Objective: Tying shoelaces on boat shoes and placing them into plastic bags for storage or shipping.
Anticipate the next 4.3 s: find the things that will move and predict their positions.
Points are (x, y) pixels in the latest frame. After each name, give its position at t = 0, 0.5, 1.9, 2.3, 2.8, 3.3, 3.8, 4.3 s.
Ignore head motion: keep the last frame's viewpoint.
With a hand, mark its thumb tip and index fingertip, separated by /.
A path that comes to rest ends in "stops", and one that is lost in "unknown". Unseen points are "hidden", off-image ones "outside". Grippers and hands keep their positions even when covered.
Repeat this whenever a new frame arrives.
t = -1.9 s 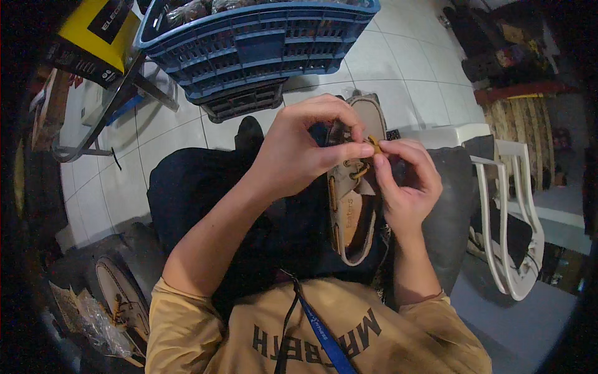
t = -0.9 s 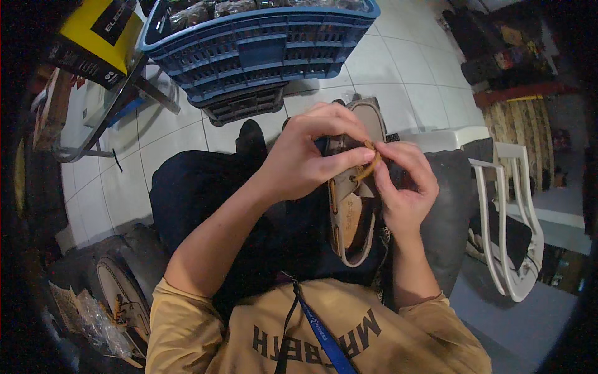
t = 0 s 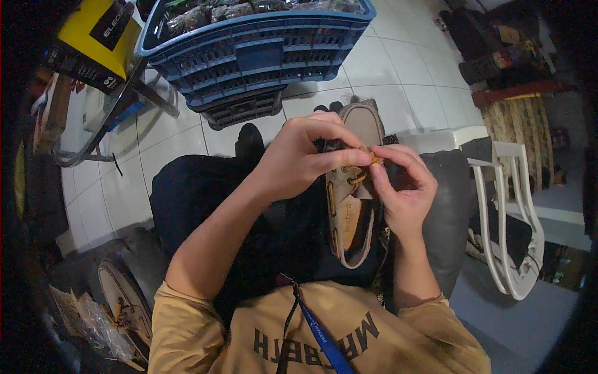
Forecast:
left hand: (360, 162)/(363, 153) (358, 165)/(360, 149) (363, 146)/(362, 116) (363, 148)/(344, 114) (368, 153)/(361, 122) (363, 151)/(361, 123) (366, 154)/(365, 124) (365, 151)/(364, 115)
right hand: (372, 165)/(376, 148) (373, 167)/(377, 155) (368, 156)/(375, 144) (368, 160)/(379, 154) (368, 161)/(377, 146) (369, 163)/(380, 152) (379, 147)/(385, 141) (379, 142)/(382, 140)

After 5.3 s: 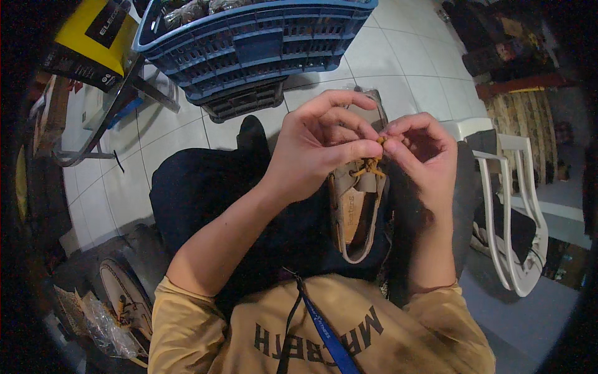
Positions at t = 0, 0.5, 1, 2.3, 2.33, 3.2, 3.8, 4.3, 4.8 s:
left hand: (374, 147)/(368, 100) (377, 153)/(377, 110) (377, 153)/(380, 112) (373, 157)/(369, 119) (372, 157)/(368, 119) (372, 160)/(371, 127) (367, 151)/(368, 123) (368, 146)/(370, 132) (368, 145)/(368, 131)
right hand: (386, 143)/(389, 131) (387, 145)/(386, 122) (384, 143)/(391, 123) (385, 149)/(400, 128) (385, 147)/(401, 130) (387, 153)/(394, 124) (382, 157)/(387, 130) (379, 151)/(390, 126) (380, 147)/(388, 126)

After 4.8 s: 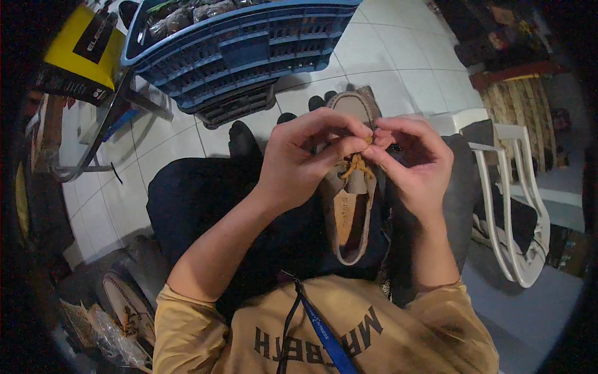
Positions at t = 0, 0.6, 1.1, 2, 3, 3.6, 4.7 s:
left hand: (358, 145)/(358, 132) (364, 155)/(363, 139) (342, 114)/(343, 107) (355, 171)/(365, 141) (349, 183)/(355, 166) (344, 178)/(351, 164) (350, 183)/(354, 167)
right hand: (371, 147)/(378, 125) (384, 144)/(382, 135) (389, 124)/(391, 115) (369, 159)/(381, 138) (362, 179)/(376, 136) (359, 181)/(370, 141) (362, 180)/(375, 148)

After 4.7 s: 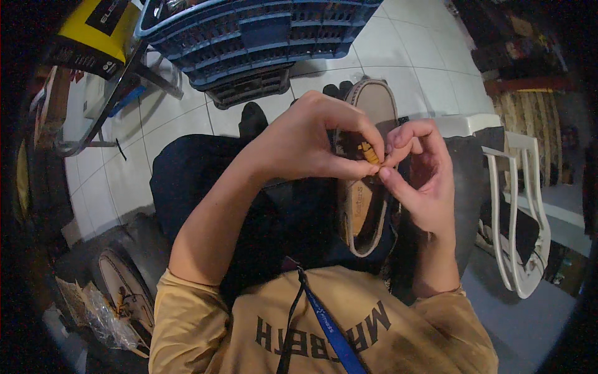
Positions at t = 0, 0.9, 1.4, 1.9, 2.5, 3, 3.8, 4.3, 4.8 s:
beige boat shoe with orange laces: (365, 168) (368, 159) (397, 144) (328, 89) hidden (117, 299) stops
left hand: (369, 170)/(375, 154) (348, 144)/(361, 128) (379, 128)/(378, 85) (290, 156)/(247, 98) (56, 293)/(35, 268) (122, 308)/(115, 299) (70, 120)/(66, 103) outside outside
right hand: (381, 169)/(397, 138) (399, 177)/(411, 128) (413, 163)/(427, 131) (354, 119)/(358, 73) (195, 144)/(174, 117) (229, 153)/(217, 136) (180, 133)/(171, 112) (224, 147)/(215, 122) (240, 142)/(229, 115)

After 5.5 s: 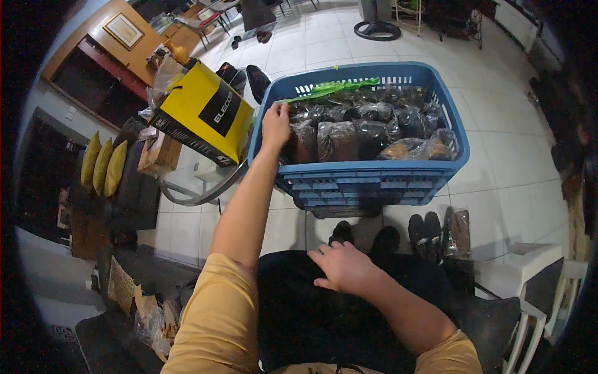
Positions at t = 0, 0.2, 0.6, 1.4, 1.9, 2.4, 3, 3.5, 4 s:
plastic-bagged pair of tan shoes: (418, 148) (418, 148) (418, 148) (415, 116) (401, 107) (391, 186) (362, 182) (357, 183) (367, 184)
left hand: (286, 103)/(285, 108) (281, 101)/(283, 103) (315, 108)/(309, 104) (392, 85)/(393, 90) (372, 53)/(381, 59) (375, 249)/(383, 240) (372, 258)/(372, 250) (368, 259)/(368, 249) (323, 235)/(332, 210)
right hand: (318, 283)/(316, 256) (319, 283)/(316, 256) (314, 278)/(316, 257) (311, 267)/(314, 248) (309, 258)/(315, 241) (416, 194)/(382, 192) (372, 177)/(339, 189) (366, 213)/(342, 234) unknown

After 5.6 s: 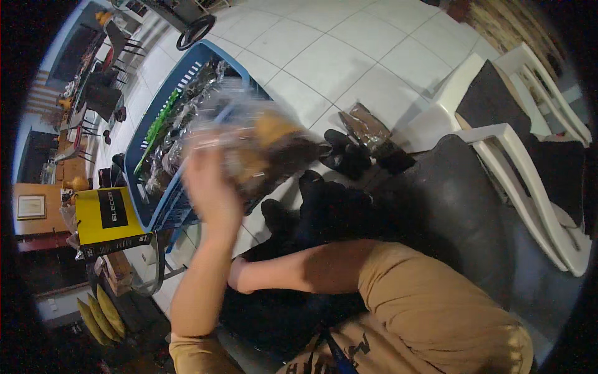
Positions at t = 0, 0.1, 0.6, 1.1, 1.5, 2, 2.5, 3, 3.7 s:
plastic-bagged pair of tan shoes: (259, 145) (320, 139) (351, 127) (350, 135) stops
plastic-bagged pair of black shoes: (213, 111) (213, 111) (213, 111) (213, 111) (213, 111) (213, 111) (213, 111) (217, 120) (162, 115)
left hand: (215, 144)/(219, 131) (288, 134)/(291, 133) (354, 140)/(352, 136) (329, 182)/(327, 176) (279, 206)/(277, 185) (284, 200)/(283, 190) (296, 203)/(289, 187) (299, 201)/(294, 187) (167, 199)/(177, 171)
right hand: (253, 291)/(244, 282) (254, 293)/(245, 285) (283, 288)/(271, 281) (262, 276)/(250, 271) (260, 268)/(241, 246) (257, 284)/(257, 269) (230, 123)/(206, 109) (236, 121)/(221, 113) (208, 86)/(210, 93)

